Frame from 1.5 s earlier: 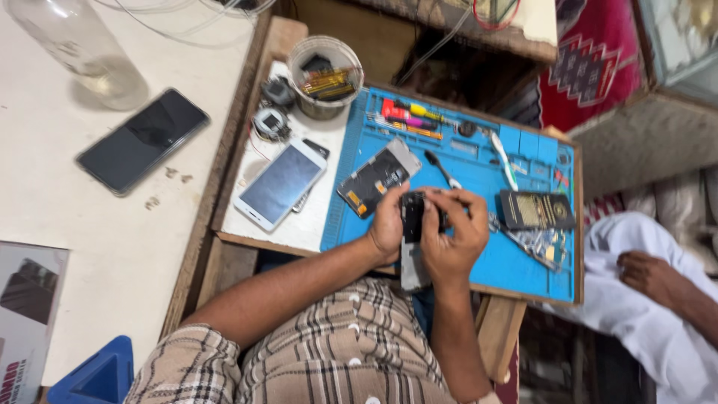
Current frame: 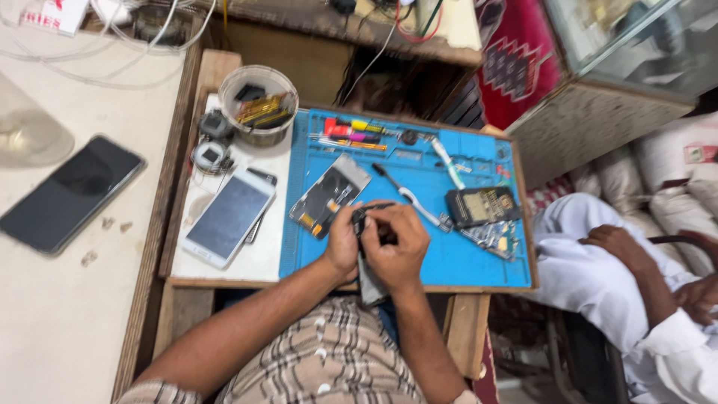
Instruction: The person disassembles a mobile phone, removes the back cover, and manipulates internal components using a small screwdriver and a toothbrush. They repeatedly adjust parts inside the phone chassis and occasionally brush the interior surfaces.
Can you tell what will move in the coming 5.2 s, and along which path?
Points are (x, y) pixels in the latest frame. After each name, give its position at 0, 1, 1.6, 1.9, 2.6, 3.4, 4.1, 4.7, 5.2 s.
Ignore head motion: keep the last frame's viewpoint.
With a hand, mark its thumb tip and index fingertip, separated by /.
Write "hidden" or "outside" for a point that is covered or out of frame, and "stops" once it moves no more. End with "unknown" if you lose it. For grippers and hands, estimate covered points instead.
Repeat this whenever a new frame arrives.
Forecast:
black and silver phone chassis: (369, 256) (385, 256) (383, 240) (383, 246) (385, 249) (383, 253) (383, 253) (399, 256) (404, 239)
tiny thin metal tool: hidden (446, 147) (379, 224) (380, 223) (381, 215) (385, 209) hidden hidden hidden
left hand: (357, 203)/(392, 205) (359, 200)/(400, 206) (358, 207)/(389, 199) (358, 210)/(391, 201) (363, 212)/(396, 208) (363, 213)/(394, 211) (369, 211)/(399, 210) (382, 208)/(410, 208) (380, 209)/(407, 211)
right hand: (370, 219)/(374, 211) (443, 160)/(445, 155) (385, 227)/(385, 221) (384, 230)/(385, 218) (383, 219)/(387, 213) (387, 212)/(393, 212) (385, 221)/(390, 221) (393, 219)/(400, 222) (214, 226)/(188, 208)

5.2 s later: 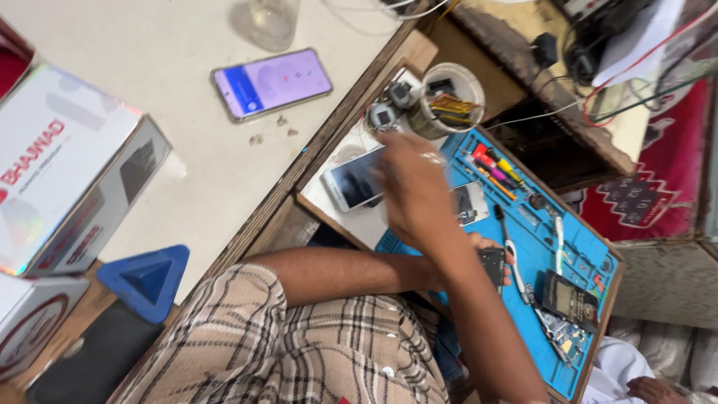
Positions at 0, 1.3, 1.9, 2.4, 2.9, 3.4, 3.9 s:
black and silver phone chassis: (489, 281) (481, 296) (487, 290) (489, 269) (497, 309) (501, 294) (503, 281)
left hand: (483, 243)/(507, 259) (486, 247)/(511, 268) (491, 248)/(517, 261) (468, 214)/(496, 227) (487, 228)/(516, 264) (497, 257)/(513, 292) (488, 250)/(496, 280)
right hand: (383, 178)/(382, 154) (281, 110)/(274, 102) (287, 220)/(277, 202) (546, 304)/(547, 304) (549, 314)/(552, 314) (582, 312)/(586, 316) (478, 269)/(487, 262)

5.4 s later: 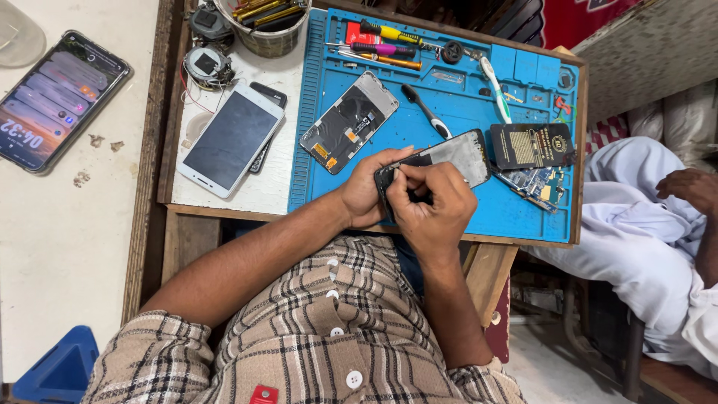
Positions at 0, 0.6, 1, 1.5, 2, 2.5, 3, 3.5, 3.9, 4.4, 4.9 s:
black and silver phone chassis: (433, 173) (438, 173) (439, 173) (437, 184) (445, 197) (453, 196) (451, 197) (446, 197) (445, 188) (446, 186) (428, 151)
left hand: (406, 145)/(424, 173) (408, 146)/(427, 171) (410, 149)/(433, 174) (420, 157)/(454, 173) (437, 177)/(459, 190) (435, 185)/(464, 189) (440, 179)/(459, 196) (439, 180)/(459, 194) (437, 168)/(458, 187) (436, 164)/(456, 178) (394, 126)/(451, 145)
right hand: (397, 171)/(406, 168) (398, 177)/(406, 176) (391, 187)/(396, 182) (484, 174)/(489, 165) (522, 166)/(528, 158) (484, 179)/(490, 171) (474, 181)/(483, 174) (471, 186)/(482, 178) (471, 182)/(480, 171) (467, 181)/(475, 172) (467, 177)/(471, 171)

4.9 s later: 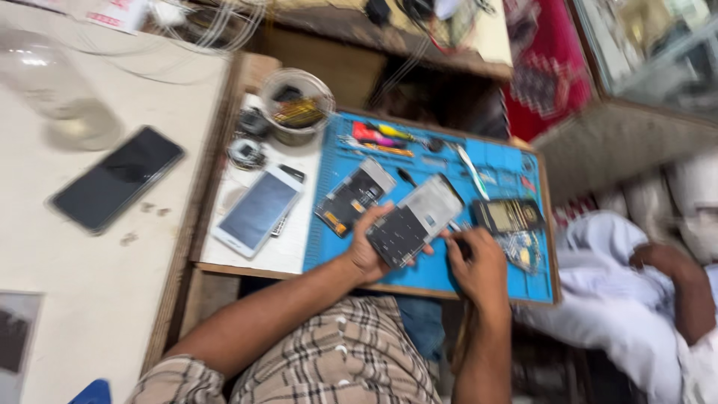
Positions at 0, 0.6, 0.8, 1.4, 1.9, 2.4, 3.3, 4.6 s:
black and silver phone chassis: (415, 220) (408, 217) (409, 218) (411, 218) (408, 215) (399, 208) (402, 208) (412, 225)
left hand: (387, 202)/(433, 215) (378, 197)/(429, 210) (377, 197)/(429, 209) (378, 196)/(429, 209) (378, 196)/(429, 208) (370, 196)/(418, 199) (372, 201)/(418, 204) (427, 256)/(403, 198)
right hand: (450, 242)/(453, 237) (444, 242)/(448, 235) (445, 243)/(448, 236) (445, 241)/(448, 234) (445, 244)/(448, 235) (463, 224)/(469, 216) (450, 251)/(454, 247) (457, 221)/(445, 227)

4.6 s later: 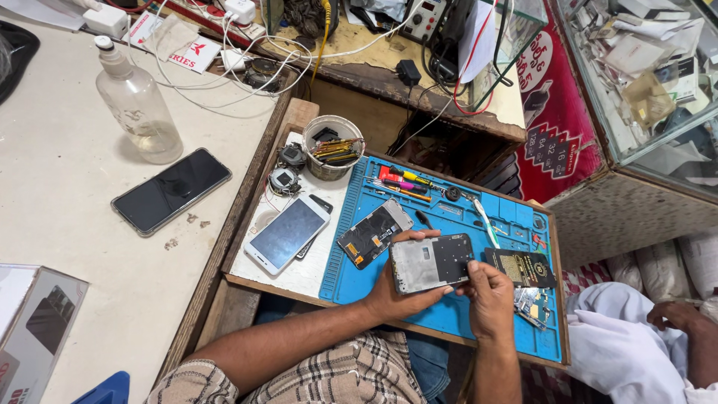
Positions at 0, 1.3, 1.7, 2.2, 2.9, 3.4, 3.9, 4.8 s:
black and silver phone chassis: (432, 263) (438, 277) (439, 275) (433, 274) (427, 273) (425, 278) stops
tiny thin metal tool: hidden hidden (519, 262) (467, 273) (463, 253) (430, 240) (417, 248) (421, 249)
left hand: (446, 294)/(426, 235) (430, 263)/(458, 271) (416, 240)/(462, 266) (414, 240)/(457, 258) (407, 235)/(449, 249) (405, 238)/(442, 254) (404, 240)/(436, 258) (408, 243)/(438, 259)
right hand: (475, 265)/(463, 269) (507, 271)/(513, 261) (516, 263)/(516, 261) (472, 276)/(471, 269) (465, 254)/(470, 248) (431, 244)/(436, 241) (420, 253)/(423, 247) (423, 254)/(428, 247)

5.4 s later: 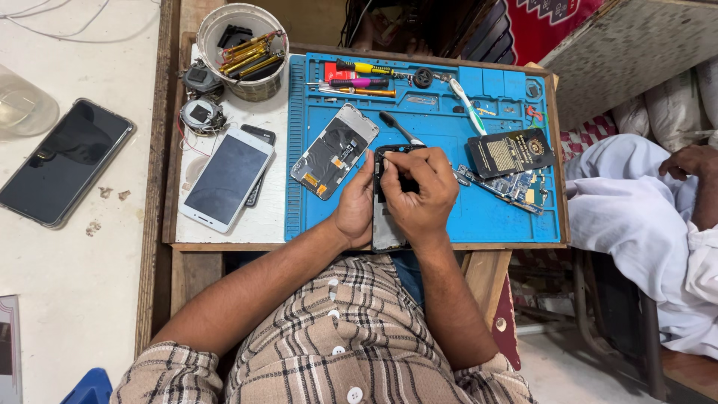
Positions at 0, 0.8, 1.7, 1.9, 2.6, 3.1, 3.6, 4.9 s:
right hand: (388, 162)/(391, 154) (387, 161)/(393, 153) (385, 157)/(393, 152) (385, 163)/(391, 155) (410, 150)/(412, 142) (398, 157)/(398, 145) (393, 163)/(395, 157) (394, 161)/(401, 157)

